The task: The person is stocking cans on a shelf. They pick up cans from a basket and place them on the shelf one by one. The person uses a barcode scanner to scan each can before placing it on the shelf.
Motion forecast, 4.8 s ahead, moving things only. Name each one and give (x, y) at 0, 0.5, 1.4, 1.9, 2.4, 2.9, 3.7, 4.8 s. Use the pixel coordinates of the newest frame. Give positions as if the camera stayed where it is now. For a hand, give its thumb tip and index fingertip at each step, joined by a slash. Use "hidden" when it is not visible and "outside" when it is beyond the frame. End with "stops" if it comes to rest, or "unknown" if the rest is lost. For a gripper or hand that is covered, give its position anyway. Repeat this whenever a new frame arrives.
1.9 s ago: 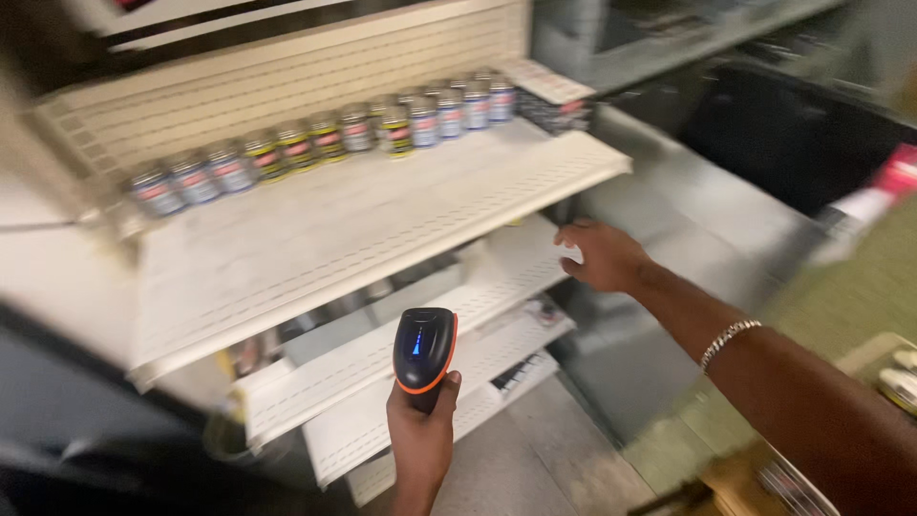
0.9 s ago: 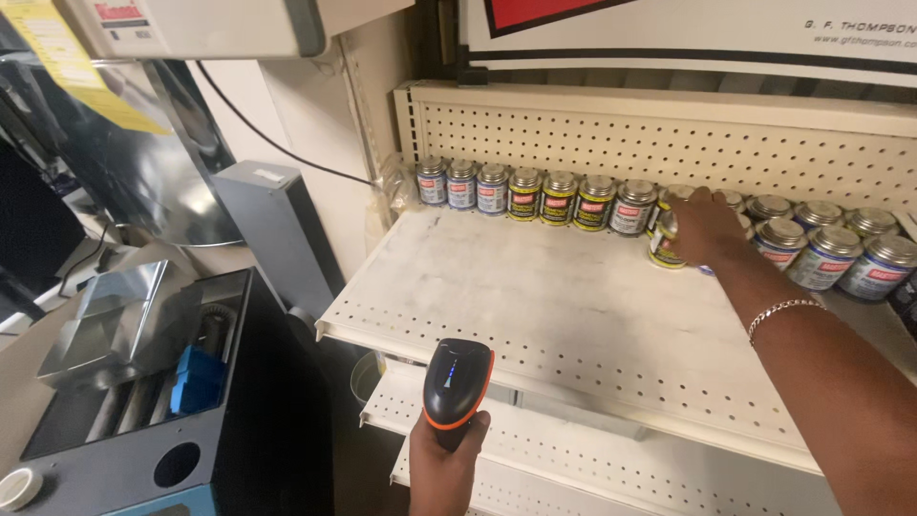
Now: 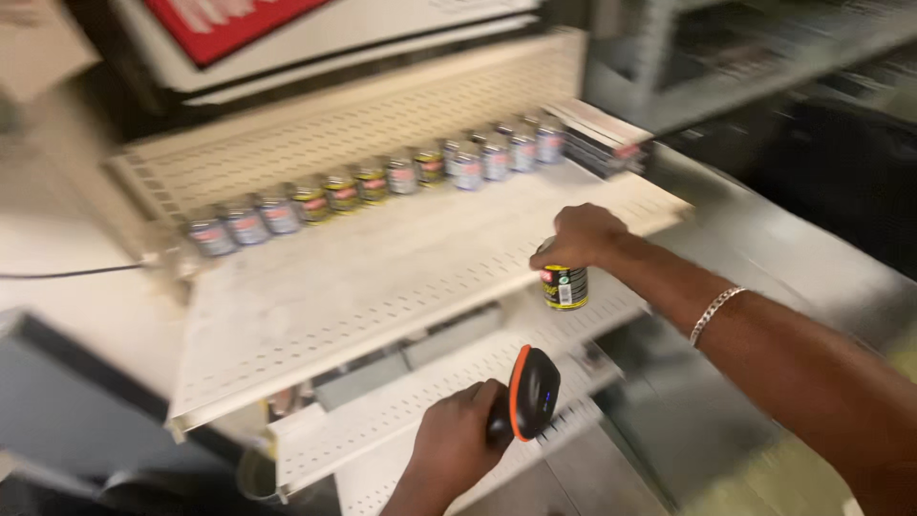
black and orange barcode scanner: (530, 393) (678, 495) outside outside outside outside (491, 417) (400, 283)
yellow and black label can: (565, 281) (730, 410) outside outside outside outside hidden hidden
left hand: (500, 428)/(496, 408) outside/(626, 499) outside outside outside outside (530, 447)/(519, 440) (433, 293)/(430, 307)
right hand: (537, 266)/(568, 251) (680, 376)/(720, 363) outside outside outside outside (670, 331)/(669, 324) (461, 183)/(440, 151)

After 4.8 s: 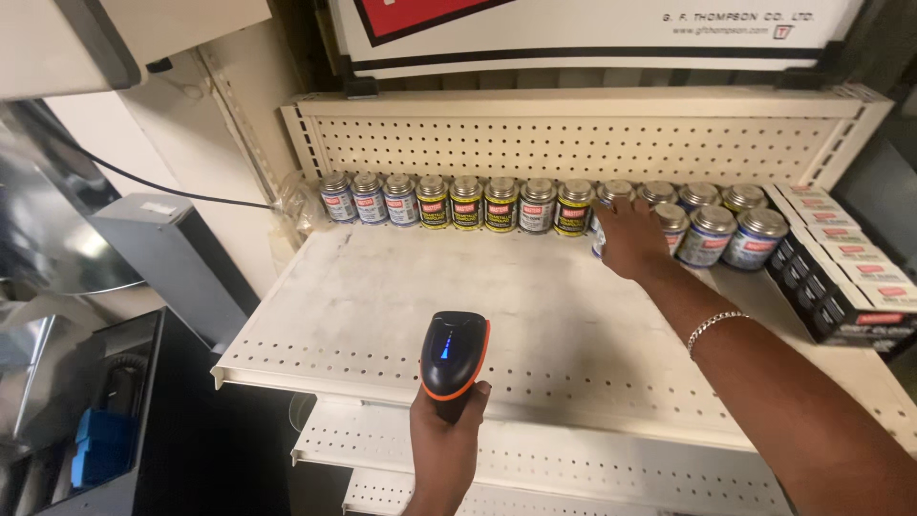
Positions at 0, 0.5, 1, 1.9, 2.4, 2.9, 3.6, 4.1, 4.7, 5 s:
black and orange barcode scanner: (453, 357) (446, 369) (464, 488) outside hidden hidden hidden outside outside (383, 462)
blue and white label can: (606, 236) (611, 244) (601, 405) outside hidden hidden hidden hidden hidden hidden
left hand: (483, 387)/(471, 403) (477, 399)/(461, 418) outside/(463, 512) outside unknown
right hand: (604, 246)/(596, 199) (624, 256)/(607, 226) (599, 339)/(653, 335) outside unknown

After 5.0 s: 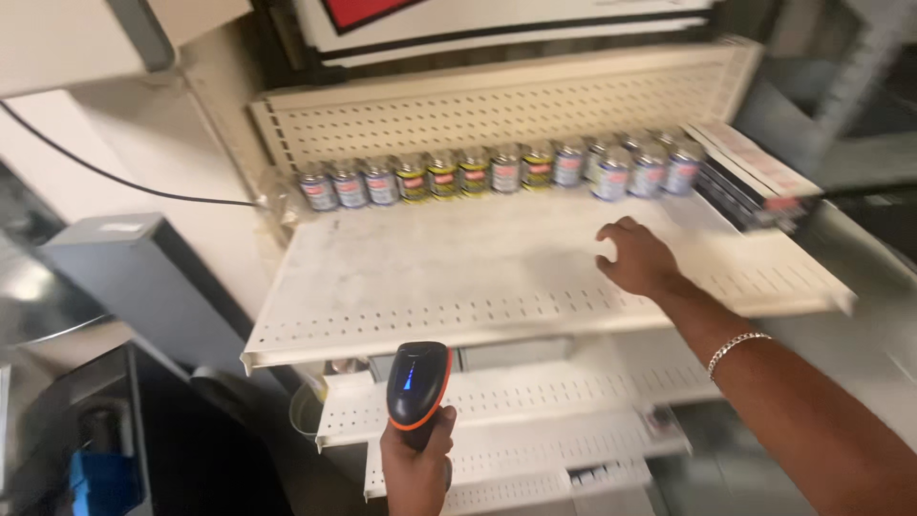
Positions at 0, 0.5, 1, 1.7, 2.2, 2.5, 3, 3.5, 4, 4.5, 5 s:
black and orange barcode scanner: (417, 386) (418, 341) (440, 340) outside outside outside outside outside outside outside (465, 475)
blue and white label can: (612, 173) (604, 178) (612, 196) (687, 440) outside outside outside outside outside outside outside
left hand: (449, 412)/(445, 420) (449, 357)/(447, 368) (469, 361)/(465, 365) outside outside outside outside outside outside outside outside
right hand: (599, 259)/(598, 240) (594, 184)/(608, 136) (603, 203)/(609, 162) (649, 418)/(713, 409) outside outside outside outside outside outside (682, 341)/(697, 317)

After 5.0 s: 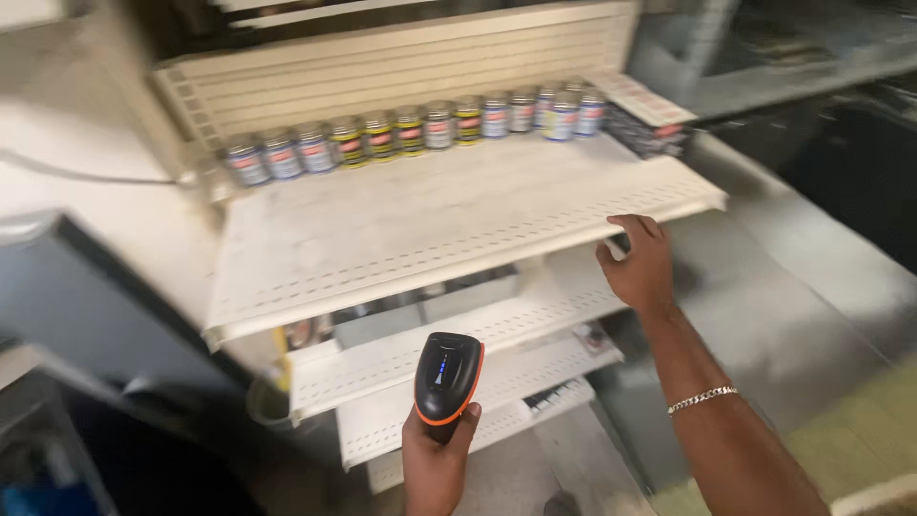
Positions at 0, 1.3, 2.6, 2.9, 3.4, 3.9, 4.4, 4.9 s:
black and orange barcode scanner: (447, 378) (439, 278) (613, 408) (678, 438) (795, 452) (876, 491) (801, 468) (678, 405)
blue and white label can: (560, 118) (557, 121) (640, 331) (717, 365) outside outside outside hidden
left hand: (473, 407)/(464, 413) (469, 290)/(462, 305) (549, 417)/(568, 404) (621, 452)/(632, 438) (825, 509)/(808, 515) outside (832, 513)/(814, 505) (701, 443)/(686, 452)
right hand: (601, 244)/(610, 222) (549, 132)/(562, 102) (615, 313)/(653, 303) (693, 344)/(730, 339) outside outside outside outside

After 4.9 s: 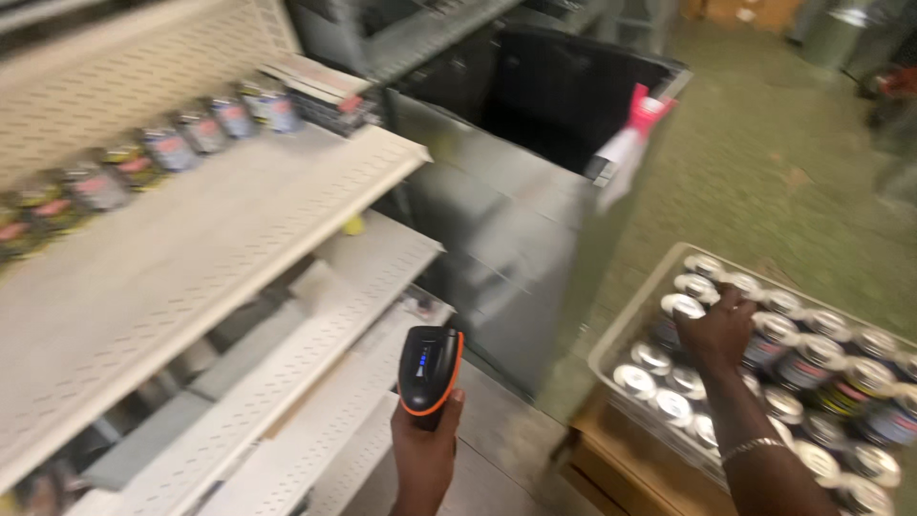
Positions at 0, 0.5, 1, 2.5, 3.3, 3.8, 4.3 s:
black and orange barcode scanner: (428, 370) (212, 425) (134, 369) (364, 387) (514, 401) (590, 348) (604, 346)
blue and white label can: (275, 107) (275, 107) (279, 109) (361, 269) (528, 337) (777, 340) (768, 354)
left hand: (457, 392)/(447, 407) (256, 433)/(251, 443) (184, 365)/(185, 390) (347, 431)/(340, 407) (488, 445)/(486, 419) (615, 379)/(599, 359) (634, 374)/(621, 358)
right hand: (672, 312)/(721, 290) (392, 220)/(394, 194) (281, 137)/(274, 102) (345, 255)/(384, 235) (510, 326)/(540, 307) (730, 339)/(772, 316) (736, 355)/(762, 330)

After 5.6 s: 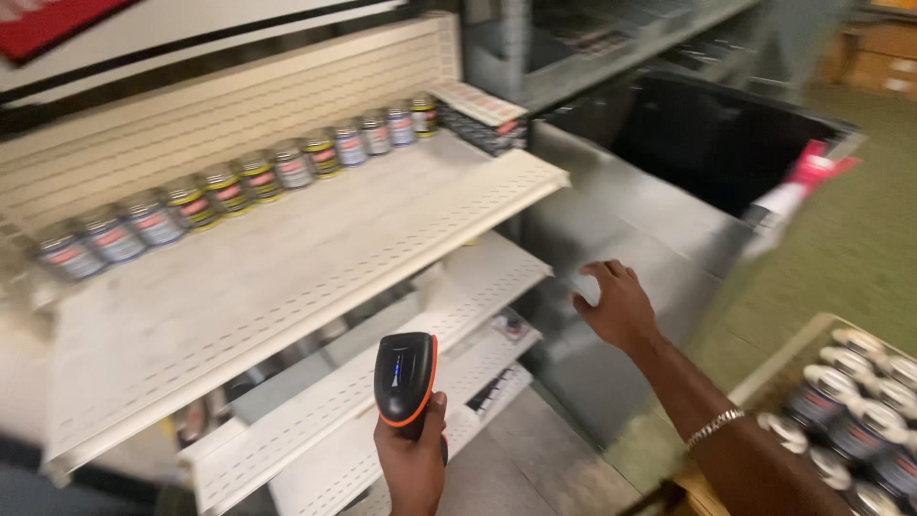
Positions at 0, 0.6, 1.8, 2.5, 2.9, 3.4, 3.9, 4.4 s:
black and orange barcode scanner: (404, 378) (315, 321) (339, 283) (464, 338) (545, 381) (632, 386) (737, 385) (804, 411)
yellow and black label can: (423, 116) (423, 116) (433, 123) (498, 234) (556, 301) (678, 326) outside outside
left hand: (438, 397)/(435, 413) (353, 332)/(353, 341) (373, 288)/(368, 299) (463, 370)/(448, 365) (516, 412)/(511, 391) (645, 430)/(635, 406) (776, 427)/(765, 430) (842, 454)/(831, 461)
right hand: (576, 297)/(583, 273) (432, 169)/(432, 146) (435, 134)/(438, 103) (481, 216)/(509, 207) (524, 286)/(558, 259) (666, 314)/(697, 291) outside outside

